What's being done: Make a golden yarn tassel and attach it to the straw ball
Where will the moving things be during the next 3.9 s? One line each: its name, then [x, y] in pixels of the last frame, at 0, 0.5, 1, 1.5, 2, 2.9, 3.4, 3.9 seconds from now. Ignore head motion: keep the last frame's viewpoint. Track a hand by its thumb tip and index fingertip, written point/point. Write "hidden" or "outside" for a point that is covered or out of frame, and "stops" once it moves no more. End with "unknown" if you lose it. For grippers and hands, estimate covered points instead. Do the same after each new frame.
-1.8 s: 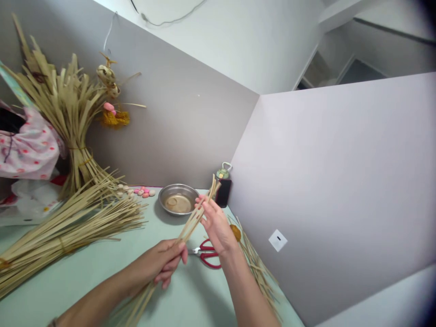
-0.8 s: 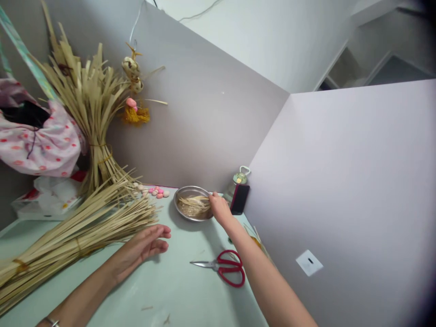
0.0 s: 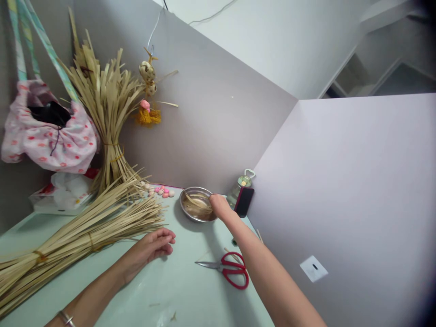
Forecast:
red-handled scissors: [226, 268] [226, 268] [226, 268] [226, 268] [226, 268] [226, 268] [228, 261] [251, 278]
small bunch of straw strips: [200, 203] [231, 190] [219, 195] [198, 201] [200, 202] [193, 193] [187, 185] hidden
left hand: [173, 234]/[176, 237] [172, 234]/[174, 237] [201, 206]/[202, 207] [190, 193]/[188, 188] [196, 202]/[195, 198] unknown
right hand: [207, 195]/[208, 192] [239, 183]/[240, 184] [230, 192]/[228, 191] [230, 196]/[231, 194] [218, 209]/[213, 207] [226, 231]/[220, 231] [238, 264]/[230, 267] [209, 289]/[203, 263]

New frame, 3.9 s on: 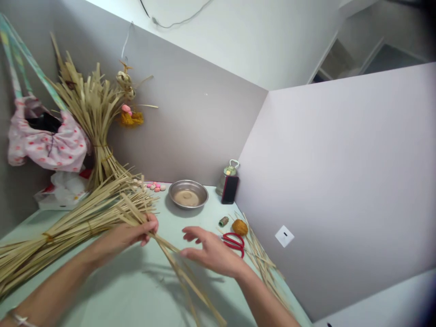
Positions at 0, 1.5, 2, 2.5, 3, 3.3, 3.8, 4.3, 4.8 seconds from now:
straw strip: hidden [153, 264] [142, 274] [140, 273] [123, 291] stops
straw strip: hidden [165, 291] [211, 239] [163, 281] [163, 282] [163, 287] [161, 291] stops
straw strip: hidden [200, 256] [200, 256] [200, 256] [200, 256] [200, 256] [208, 248] [124, 295] [73, 303]
right hand: [184, 249]/[183, 233] [166, 277]/[167, 263] [208, 229]/[209, 224] [167, 281]/[157, 277] [169, 285]/[162, 281] [167, 302]/[160, 293] [218, 244]/[213, 243] [149, 315]/[149, 314] [163, 307]/[155, 309]

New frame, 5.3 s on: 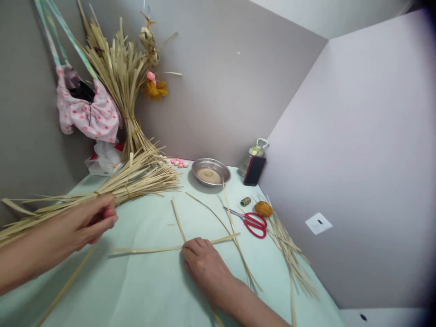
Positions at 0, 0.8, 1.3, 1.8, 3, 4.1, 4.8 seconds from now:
straw strip: [189, 251] [189, 251] [189, 251] [174, 248] [182, 261] stops
straw strip: [92, 245] [169, 252] [177, 259] [169, 250] [163, 261] stops
straw strip: [228, 232] [228, 232] [228, 232] [228, 232] [208, 257] [220, 278] [188, 267]
left hand: [119, 219]/[104, 225] [171, 235]/[173, 231] [169, 250]/[182, 241] [165, 259]/[174, 235] [163, 260]/[178, 252] [165, 262]/[179, 255] [167, 261]/[178, 253]
right hand: [190, 266]/[184, 263] [190, 265]/[185, 263] [189, 262]/[183, 261] [174, 261]/[171, 260] [205, 253]/[208, 255] [222, 282]/[218, 276] [188, 264]/[187, 261]

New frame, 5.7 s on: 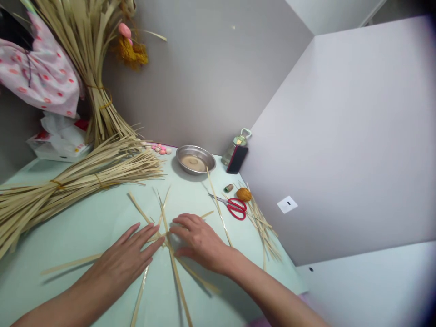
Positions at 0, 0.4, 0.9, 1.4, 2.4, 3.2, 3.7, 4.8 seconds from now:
straw strip: [222, 220] [222, 220] [222, 220] [221, 212] [173, 200] [170, 216] [167, 216] [164, 224]
right hand: [175, 255]/[169, 233] [171, 262]/[163, 234] [203, 206]/[200, 202] [222, 205]/[221, 207] [182, 197]/[178, 201] [192, 218]/[192, 216] [188, 219]/[188, 222] [174, 233]/[171, 233]

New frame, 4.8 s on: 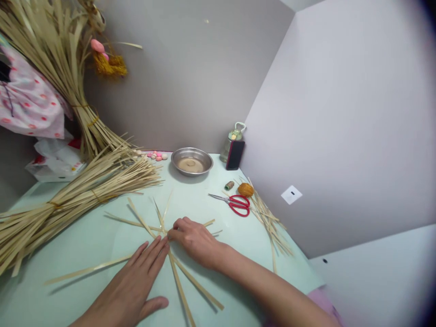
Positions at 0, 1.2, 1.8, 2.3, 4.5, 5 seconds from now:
left hand: [168, 293]/[171, 249] [157, 181]/[160, 181] [175, 192]/[174, 191] [160, 193]/[156, 185] unknown
right hand: [174, 240]/[172, 239] [174, 242]/[166, 238] [175, 242]/[168, 239] [174, 243]/[166, 237] [174, 242]/[162, 235] [141, 274]/[141, 239]

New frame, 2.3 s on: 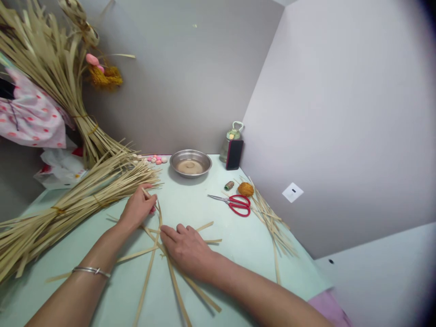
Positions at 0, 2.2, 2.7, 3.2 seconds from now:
right hand: [172, 245]/[164, 239] [171, 243]/[160, 237] [137, 276]/[139, 242] [134, 279]/[139, 238]

